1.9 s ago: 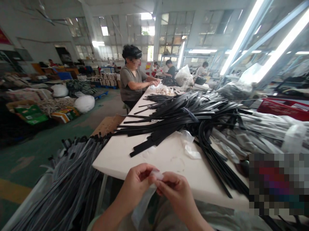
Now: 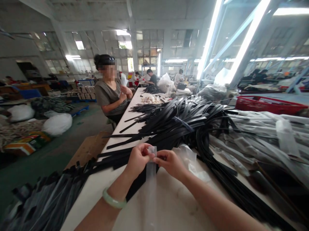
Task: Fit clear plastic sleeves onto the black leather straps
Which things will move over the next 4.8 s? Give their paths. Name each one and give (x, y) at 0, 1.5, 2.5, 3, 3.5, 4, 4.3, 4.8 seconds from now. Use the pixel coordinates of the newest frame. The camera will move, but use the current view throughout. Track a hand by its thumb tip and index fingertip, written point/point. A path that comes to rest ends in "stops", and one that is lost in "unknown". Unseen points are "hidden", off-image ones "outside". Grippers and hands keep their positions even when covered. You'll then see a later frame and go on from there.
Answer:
clear plastic sleeve: (151, 180) (176, 169) (171, 137) (158, 136) (146, 146) (144, 162) (156, 162) (154, 166)
left hand: (155, 156)/(154, 150) (166, 185)/(169, 175) (180, 187)/(177, 164) (146, 146)/(142, 137) (132, 143)/(130, 140) (118, 138)/(98, 134) (162, 171)/(158, 148) (154, 160)/(156, 149)
right hand: (152, 159)/(154, 163) (185, 132)/(186, 135) (192, 134)/(192, 134) (166, 143)/(166, 142) (159, 154)/(161, 158) (158, 154)/(161, 160) (156, 163)/(156, 165) (158, 167)/(161, 167)

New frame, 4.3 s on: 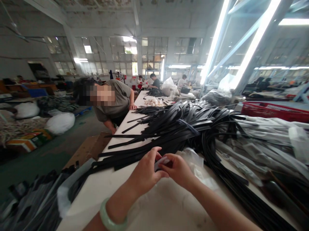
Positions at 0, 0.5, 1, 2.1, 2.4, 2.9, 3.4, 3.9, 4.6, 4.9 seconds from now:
clear plastic sleeve: (160, 164) (158, 169) (156, 167) (156, 181) (156, 186) (154, 186) (155, 184) (155, 183) (150, 190) (148, 192)
left hand: (167, 175)/(162, 150) (159, 162)/(161, 151) (156, 160)/(156, 149) (155, 164)/(161, 153) (156, 166)/(163, 158) (156, 165)/(164, 154) (159, 164)/(162, 150) (162, 165)/(160, 150) (159, 165)/(162, 150) (157, 169)/(164, 151)
right hand: (160, 166)/(160, 168) (163, 170)/(165, 170) (156, 164)/(159, 168) (157, 169)/(162, 175) (156, 170)/(162, 174) (155, 170)/(157, 168) (158, 165)/(161, 163) (160, 166)/(158, 167) (156, 166)/(158, 167) (157, 168)/(159, 171)

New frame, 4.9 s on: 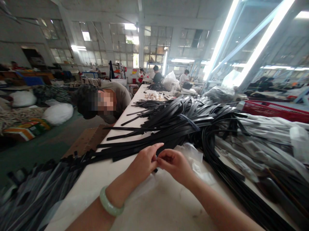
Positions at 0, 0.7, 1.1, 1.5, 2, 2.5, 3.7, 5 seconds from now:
clear plastic sleeve: (146, 184) (147, 183) (152, 177) (150, 178) (151, 176) (150, 180) (149, 181) (142, 176)
left hand: (156, 162)/(164, 145) (156, 163)/(165, 147) (161, 159)/(161, 140) (159, 156)/(159, 141) (153, 155)/(158, 142) (159, 159)/(158, 140) (163, 156)/(158, 157) (154, 151)/(154, 149)
right hand: (156, 161)/(158, 163) (157, 161)/(158, 164) (164, 153)/(164, 156) (164, 155)/(164, 158) (164, 158)/(158, 154) (160, 157)/(159, 158) (162, 153)/(157, 155) (165, 151)/(162, 152)

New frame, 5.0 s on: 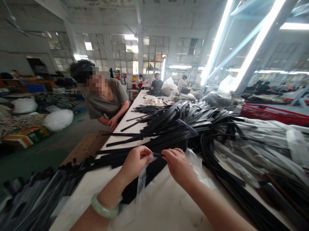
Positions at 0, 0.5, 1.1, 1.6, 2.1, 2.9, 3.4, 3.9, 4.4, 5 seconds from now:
clear plastic sleeve: (141, 183) (135, 192) (136, 190) (136, 192) (117, 172) (107, 172) (106, 173) (109, 178) (96, 168) (96, 169)
black leather strap: (158, 155) (158, 159) (159, 156) (159, 162) (157, 161) (154, 163) (154, 162) (156, 165) (154, 163) (156, 160)
left hand: (152, 157)/(153, 155) (153, 167)/(158, 161) (153, 158)/(156, 156) (154, 164)/(162, 159) (148, 160)/(155, 151) (144, 164)/(143, 166) (146, 160)/(147, 163) (150, 161)/(154, 167) (149, 159)/(152, 165) (148, 158)/(151, 162)
right hand: (163, 157)/(161, 157) (162, 159)/(159, 160) (162, 158)/(159, 158) (161, 163)/(157, 163) (161, 161)/(162, 164) (160, 162)/(162, 167) (161, 162)/(164, 167) (157, 164)/(158, 169) (159, 162)/(161, 163) (161, 157)/(162, 161)

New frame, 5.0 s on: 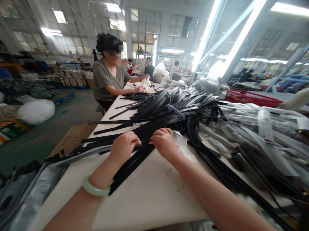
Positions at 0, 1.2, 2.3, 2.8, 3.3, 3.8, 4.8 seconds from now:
clear plastic sleeve: (80, 156) (78, 169) (81, 169) hidden outside hidden hidden
black leather strap: (145, 143) (110, 154) (81, 169) hidden outside hidden hidden
clear plastic sleeve: (182, 144) (182, 144) (182, 144) (182, 144) (182, 144) (170, 144) (136, 143)
left hand: (137, 142)/(139, 146) (142, 145)/(141, 148) (137, 154)/(125, 153) unknown
right hand: (149, 141)/(151, 144) (153, 150)/(154, 148) (154, 149)/(153, 147) unknown

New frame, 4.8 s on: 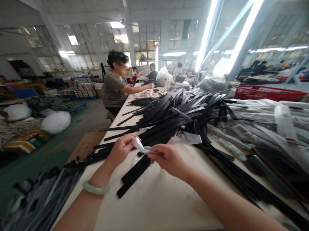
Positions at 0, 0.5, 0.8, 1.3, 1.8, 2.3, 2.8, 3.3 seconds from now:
clear plastic sleeve: (142, 148) (145, 134) (136, 143) (151, 146) stops
left hand: (137, 143)/(138, 146) (126, 134)/(123, 136) (150, 157)/(157, 147) (148, 149)/(149, 146) (152, 151)/(144, 144) (152, 151)/(146, 139) (152, 152)/(146, 143) (153, 158)/(148, 149)
right hand: (150, 155)/(150, 160) (170, 129)/(172, 134) (159, 139)/(162, 142) (155, 144)/(157, 143) (149, 151)/(149, 154) (151, 154)/(154, 151) (147, 160)/(152, 159) (151, 162)/(152, 168)

